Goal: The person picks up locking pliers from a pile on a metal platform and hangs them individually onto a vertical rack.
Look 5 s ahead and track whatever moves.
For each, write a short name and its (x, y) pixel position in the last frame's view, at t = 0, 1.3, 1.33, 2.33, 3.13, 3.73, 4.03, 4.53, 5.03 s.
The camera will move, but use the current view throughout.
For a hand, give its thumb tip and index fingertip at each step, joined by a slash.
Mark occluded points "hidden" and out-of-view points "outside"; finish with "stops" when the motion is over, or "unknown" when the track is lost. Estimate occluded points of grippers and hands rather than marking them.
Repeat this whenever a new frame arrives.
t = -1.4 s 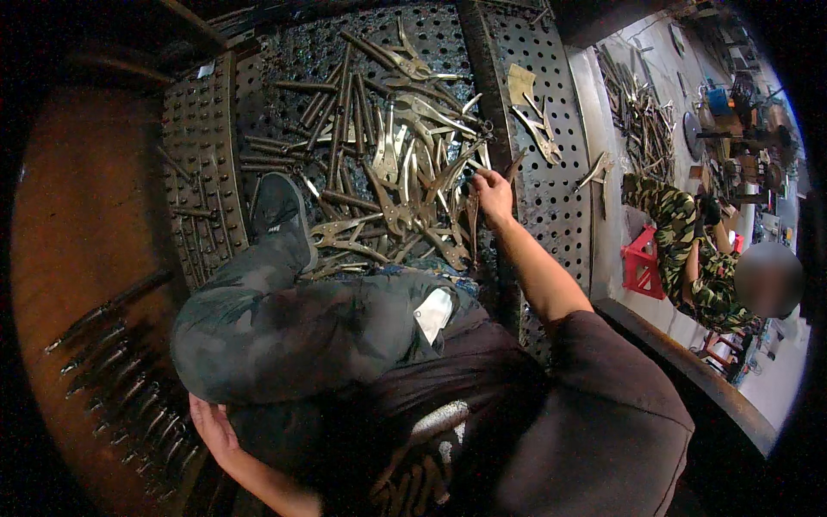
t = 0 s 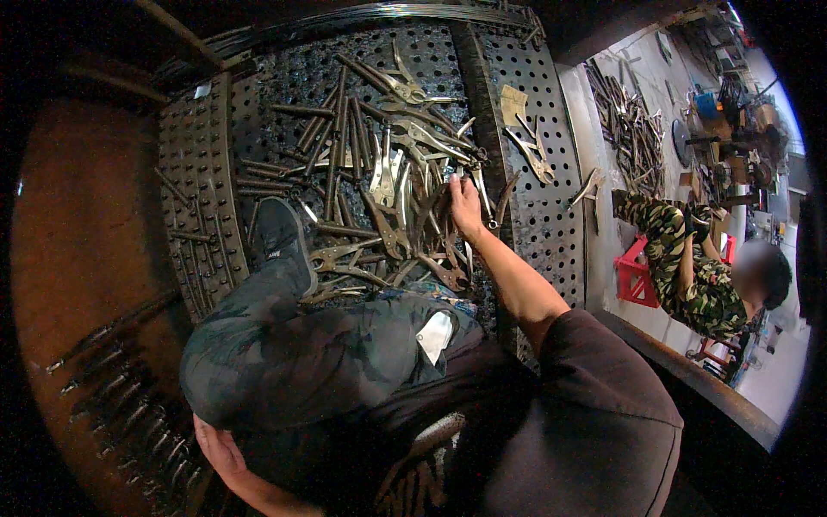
silver locking pliers: (445, 271) (445, 271) (445, 271) (445, 271) (445, 271) (445, 271) (431, 263) (446, 247) (483, 229)
rusty brown locking pliers: (503, 207) (486, 198) (490, 198) (481, 206) stops
left hand: (200, 422)/(196, 409) (192, 431)/(194, 411) (192, 430)/(194, 409) (196, 438)/(194, 410) (197, 434)/(195, 409) (201, 444)/(198, 421) (201, 438)/(198, 419) (200, 434)/(197, 415) (208, 424)/(202, 402)
right hand: (451, 176)/(453, 179) (515, 148)/(502, 158) (519, 149)/(507, 158) (443, 213)/(450, 203) (465, 198)/(470, 204) (477, 200)/(483, 197) (431, 255)/(437, 246) (440, 243)/(448, 238) (475, 202)/(476, 215)

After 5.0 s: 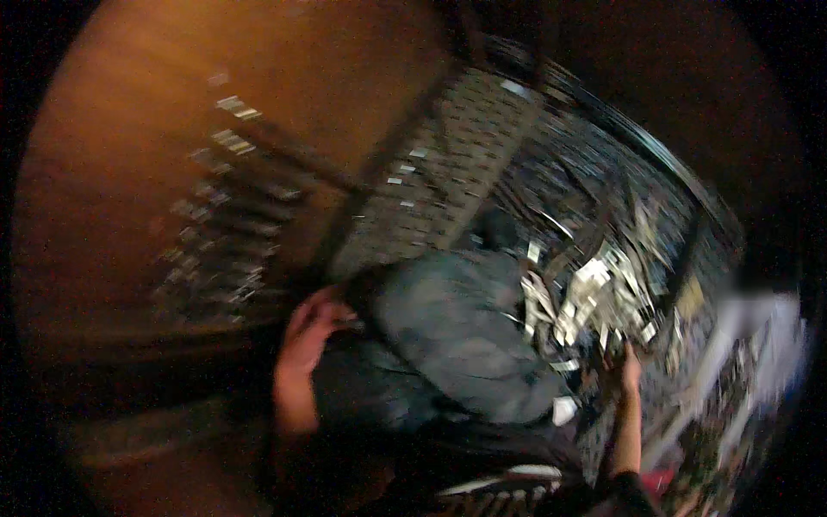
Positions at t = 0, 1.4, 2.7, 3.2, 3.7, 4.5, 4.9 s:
silver locking pliers: (612, 366) (601, 310) (333, 293) (332, 254) (309, 265) stops
left hand: (326, 310)/(334, 290) (459, 317)/(442, 239) (306, 276)/(342, 297) (324, 290)/(337, 285) (296, 276)/(323, 254) (315, 278)/(309, 238) (321, 279)/(311, 230)
right hand: (621, 344)/(613, 352) (645, 176)/(625, 197) (387, 349)/(406, 344) (389, 310)/(410, 300) (380, 311)/(368, 327) (373, 307)/(370, 311) (373, 316)/(388, 307)

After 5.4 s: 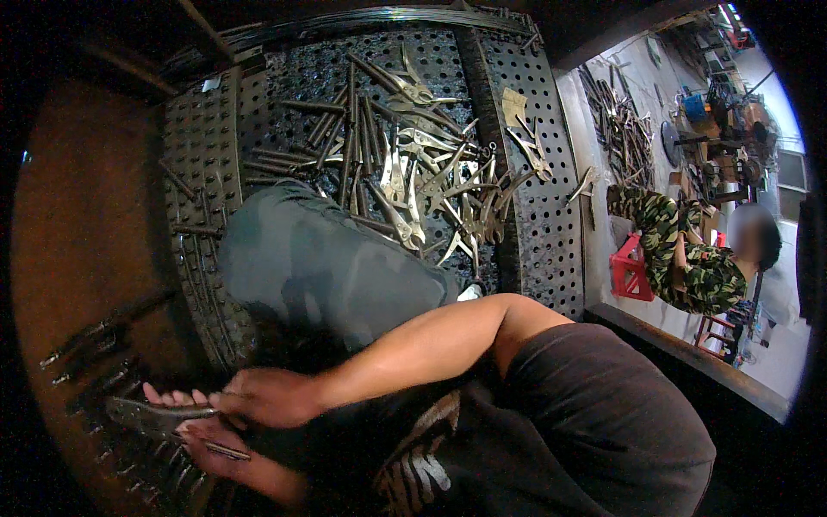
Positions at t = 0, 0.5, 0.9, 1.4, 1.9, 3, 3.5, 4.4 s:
silver locking pliers: (162, 420) (166, 366) (182, 392) (177, 386) (269, 228) (291, 166) (275, 174) (275, 174)
large curved-jaw locking pliers: (425, 142) (425, 142) (425, 142) (425, 142) (425, 142) (425, 142) (425, 127) (356, 97)
left hand: (172, 427)/(148, 388) (189, 408)/(181, 379) (174, 400)/(176, 378) (186, 393)/(189, 379) (265, 268)/(250, 247) (303, 216)/(282, 185) (293, 223)/(266, 201) (251, 243)/(226, 206)
right hand: (220, 409)/(232, 412) (235, 400)/(239, 387) (471, 437)/(414, 446) (482, 218)/(484, 215) (435, 201)/(429, 181) (393, 144)/(393, 132) (397, 123)/(404, 120) (443, 31)/(426, 40)

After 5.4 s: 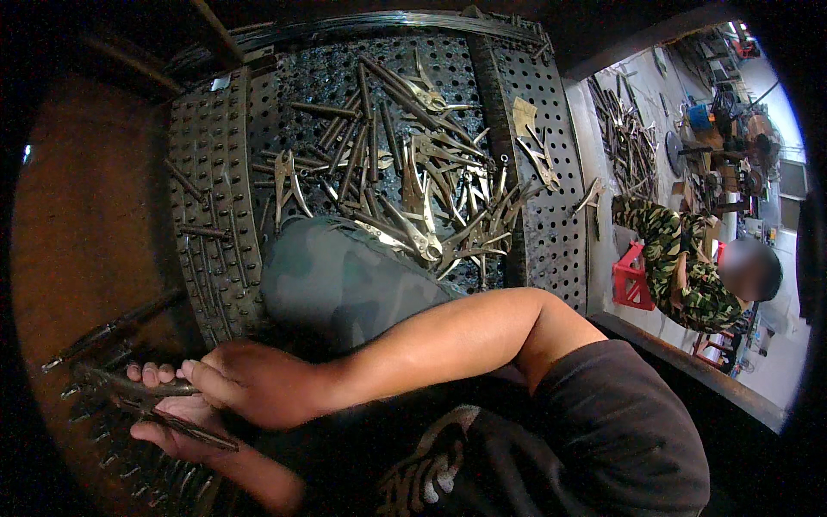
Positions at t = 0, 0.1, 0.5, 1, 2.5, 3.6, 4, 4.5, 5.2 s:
large curved-jaw locking pliers: (142, 398) (144, 404) (138, 418) (142, 426) (162, 431) (150, 437) (165, 459) (165, 464) (151, 438)
left hand: (132, 434)/(132, 364) (138, 445)/(132, 370) (131, 426)/(125, 382) (130, 445)/(121, 393) (141, 437)/(183, 435) (164, 454)/(147, 414) (171, 492)/(176, 458) (171, 488)/(193, 464) (157, 438)/(158, 403)
right hand: (191, 379)/(206, 385) (190, 383)/(208, 391) (207, 420)/(224, 403) (215, 427)/(224, 404) (260, 428)/(253, 415) (220, 456)/(245, 459) (236, 450)/(236, 433) (255, 456)/(247, 433) (234, 432)/(238, 413)

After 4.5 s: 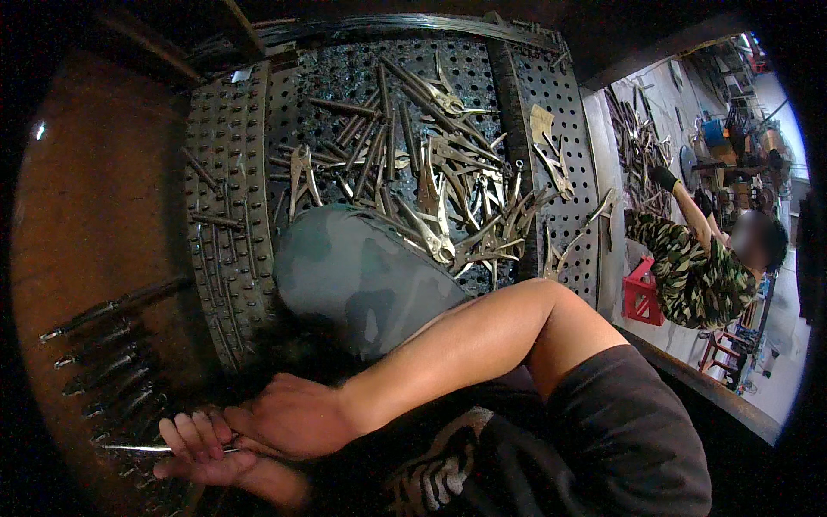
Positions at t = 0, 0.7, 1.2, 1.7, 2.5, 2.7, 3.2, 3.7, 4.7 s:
large curved-jaw locking pliers: (158, 448) (145, 419) (152, 412) (150, 381) (152, 375) (149, 369) (171, 395) (268, 431) (271, 438)
left hand: (162, 473)/(188, 451) (153, 424)/(157, 388) (143, 426)/(172, 419) (171, 399)/(178, 378) (210, 400)/(204, 393) (182, 415)/(191, 379) (182, 415)/(216, 412) (315, 451)/(314, 428) (279, 455)/(276, 409)
right hand: (252, 447)/(246, 424) (232, 421)/(238, 403) (255, 425)/(253, 404) (244, 410)/(257, 387) (256, 398)/(271, 389) (251, 384)/(281, 391) (262, 404)/(283, 405) (365, 437)/(371, 423) (356, 433)/(371, 429)

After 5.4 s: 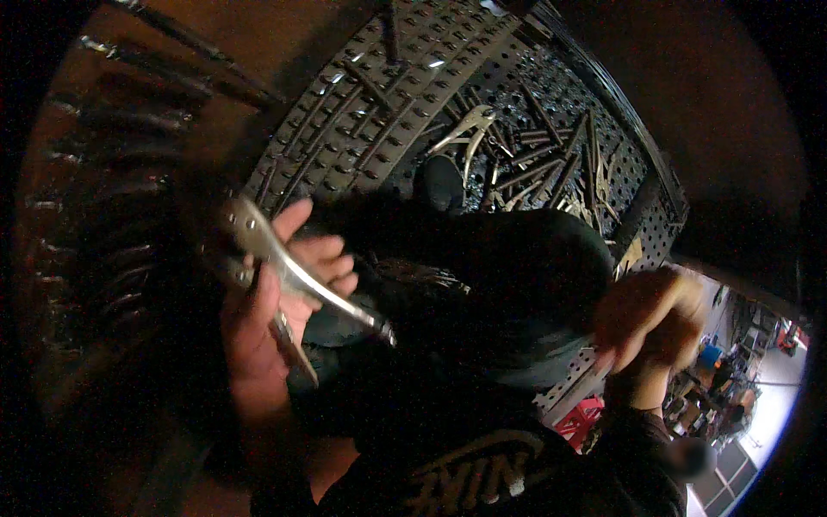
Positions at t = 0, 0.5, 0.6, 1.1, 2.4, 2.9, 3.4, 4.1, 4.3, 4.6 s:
silver locking pliers: (468, 134) (468, 134) (468, 134) (478, 121) (559, 137) (477, 137) (425, 151) (509, 185) hidden hidden
large curved-jaw locking pliers: (278, 269) (266, 181) (264, 184) (279, 184) (309, 178) (360, 169) (342, 193) (314, 138) (279, 131) (220, 107)
left hand: (256, 259)/(299, 212) (262, 171)/(301, 146) (266, 172)/(302, 147) (285, 179)/(316, 154) (329, 192)/(342, 169) (382, 193)/(386, 170) (361, 206)/(360, 188) (336, 159)/(338, 118) (318, 148)/(304, 97) (303, 116)/(261, 43)
right hand: (651, 321)/(601, 272) (499, 152)/(485, 128) (497, 147)/(480, 128) (476, 134)/(467, 122) (560, 137)/(548, 113) (464, 167)/(441, 138) (469, 179)/(433, 134) (504, 187)/(511, 158) (501, 164)/(503, 145) (417, 176)/(415, 145)

